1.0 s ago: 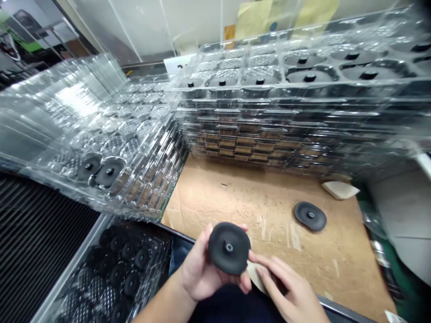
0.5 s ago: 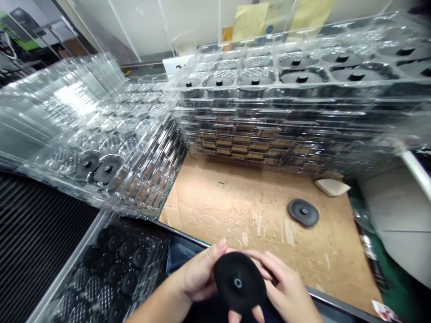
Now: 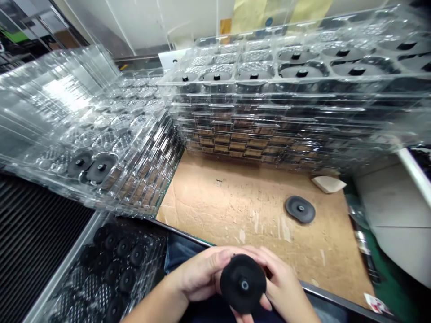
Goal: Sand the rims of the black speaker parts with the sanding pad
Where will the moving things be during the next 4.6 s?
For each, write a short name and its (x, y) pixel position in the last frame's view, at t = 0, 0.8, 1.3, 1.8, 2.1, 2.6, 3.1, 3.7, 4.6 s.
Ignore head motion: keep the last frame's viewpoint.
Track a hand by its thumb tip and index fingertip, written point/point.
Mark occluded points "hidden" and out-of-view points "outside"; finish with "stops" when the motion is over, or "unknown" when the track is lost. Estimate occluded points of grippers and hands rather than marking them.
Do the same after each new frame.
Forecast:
black oval speaker part: (243, 284) (230, 236) (236, 235) (241, 247) (239, 245) (239, 248) (254, 256) (263, 259) (278, 315)
cream sanding pad: hidden (266, 247) (228, 249) (247, 264) (259, 280) (282, 279) (261, 270) (316, 303) (304, 235)
left hand: (229, 251)/(262, 263) (225, 236)/(228, 221) (241, 253)/(239, 235) (244, 260)/(238, 224) (240, 260)/(231, 219) (239, 257)/(233, 220) (260, 280)/(245, 227) (265, 278)/(251, 228) (277, 287)/(281, 283)
right hand: (251, 264)/(239, 252) (263, 243)/(254, 231) (247, 253)/(231, 236) (251, 268)/(232, 257) (261, 282)/(242, 267) (286, 273)/(269, 265) (280, 286)/(254, 277) (302, 284)/(286, 268) (293, 272)/(258, 271)

